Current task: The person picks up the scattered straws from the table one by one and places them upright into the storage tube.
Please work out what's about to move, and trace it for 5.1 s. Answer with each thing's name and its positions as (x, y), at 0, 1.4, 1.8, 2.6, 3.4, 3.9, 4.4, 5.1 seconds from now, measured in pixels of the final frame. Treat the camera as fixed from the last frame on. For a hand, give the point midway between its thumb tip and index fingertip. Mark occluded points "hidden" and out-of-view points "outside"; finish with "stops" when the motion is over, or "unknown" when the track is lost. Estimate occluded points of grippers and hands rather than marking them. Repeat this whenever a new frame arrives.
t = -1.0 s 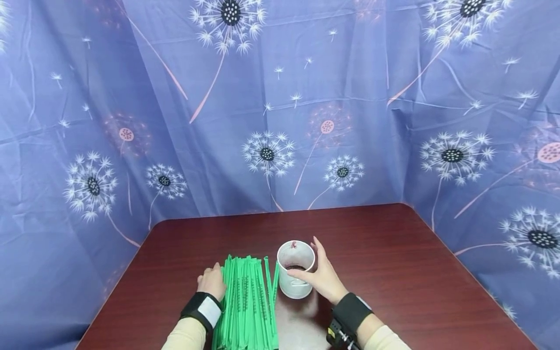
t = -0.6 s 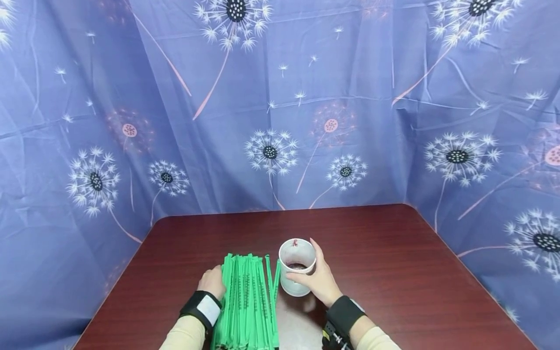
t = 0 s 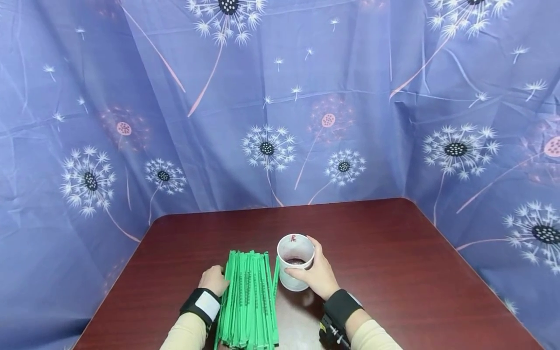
green paper-wrapped straw: hidden (259, 212) (267, 224) (277, 242) stops
green paper-wrapped straw: hidden hidden hidden hidden hidden hidden (223, 280) (245, 232)
left hand: (228, 275) (249, 192) (259, 201) (270, 234) (234, 254) (229, 277) (227, 266) (248, 228)

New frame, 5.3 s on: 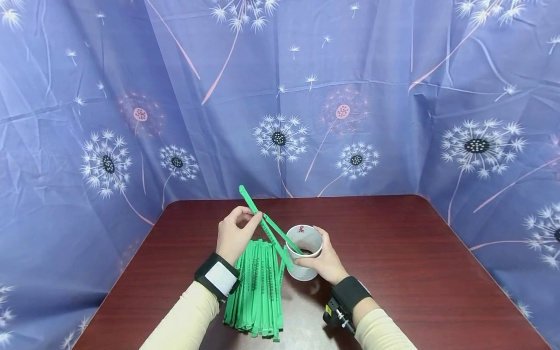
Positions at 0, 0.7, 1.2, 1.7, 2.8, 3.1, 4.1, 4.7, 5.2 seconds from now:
green paper-wrapped straw: (266, 228) (274, 226) (281, 235) stops
green paper-wrapped straw: hidden hidden hidden hidden hidden hidden (241, 238) (258, 223) (259, 221)
left hand: (261, 214) (273, 224) (286, 237) (287, 243) (243, 259) (241, 262) (247, 235) (257, 213) (259, 212)

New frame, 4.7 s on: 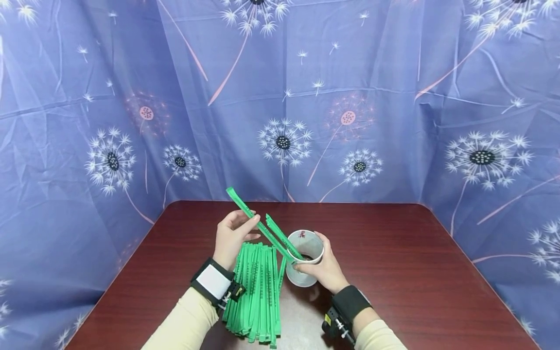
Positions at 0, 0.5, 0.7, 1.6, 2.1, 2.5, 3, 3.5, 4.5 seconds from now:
green paper-wrapped straw: (285, 237) (285, 237) (285, 237) (285, 237) (285, 237) (285, 237) (285, 237) (295, 226) (300, 224)
green paper-wrapped straw: (283, 238) (283, 238) (283, 238) (283, 238) (283, 238) (283, 238) (283, 238) (292, 229) (296, 226)
green paper-wrapped straw: (261, 226) (262, 224) (269, 229) (281, 237) (284, 235) (284, 235) (284, 235) (290, 230) (293, 226)
green paper-wrapped straw: hidden hidden hidden hidden hidden hidden hidden (243, 273) (259, 213)
left hand: (259, 216) (262, 215) (269, 222) (287, 243) (255, 255) (244, 265) (245, 267) (252, 268) (259, 209)

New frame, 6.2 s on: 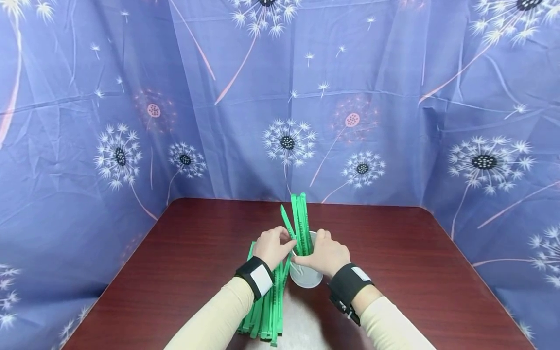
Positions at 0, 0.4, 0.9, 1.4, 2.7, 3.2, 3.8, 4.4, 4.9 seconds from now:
green paper-wrapped straw: hidden hidden hidden (253, 262) (267, 217) (280, 224) (290, 234) stops
left hand: (296, 240) (284, 239) (260, 264) (261, 250) (254, 194) (270, 207) (286, 227) (290, 233) (277, 243)

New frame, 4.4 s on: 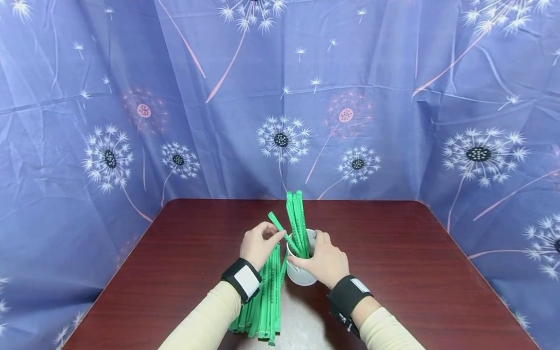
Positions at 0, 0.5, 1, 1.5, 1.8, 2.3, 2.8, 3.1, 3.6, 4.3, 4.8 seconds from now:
green paper-wrapped straw: hidden hidden hidden hidden hidden (255, 243) (259, 221) (262, 217) (281, 228) (286, 229) (286, 228)
left hand: (285, 232) (272, 242) (257, 255) (253, 262) (254, 258) (260, 231) (253, 202) (254, 203) (282, 223) (288, 236) (271, 253)

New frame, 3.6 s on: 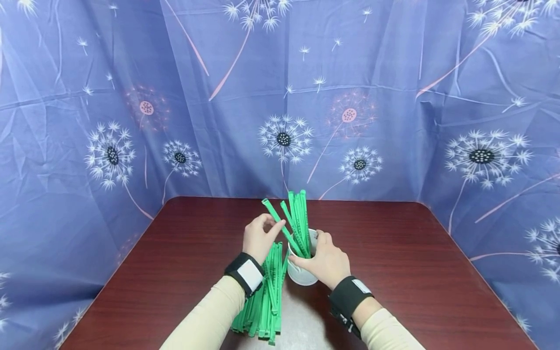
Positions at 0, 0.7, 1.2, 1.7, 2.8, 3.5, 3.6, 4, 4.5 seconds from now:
green paper-wrapped straw: hidden hidden hidden (253, 271) (263, 216) (259, 213) (259, 213) (258, 210) (275, 221)
left hand: (284, 223) (289, 236) (272, 252) (261, 254) (261, 205) (255, 200) (256, 200) (255, 200) (275, 214)

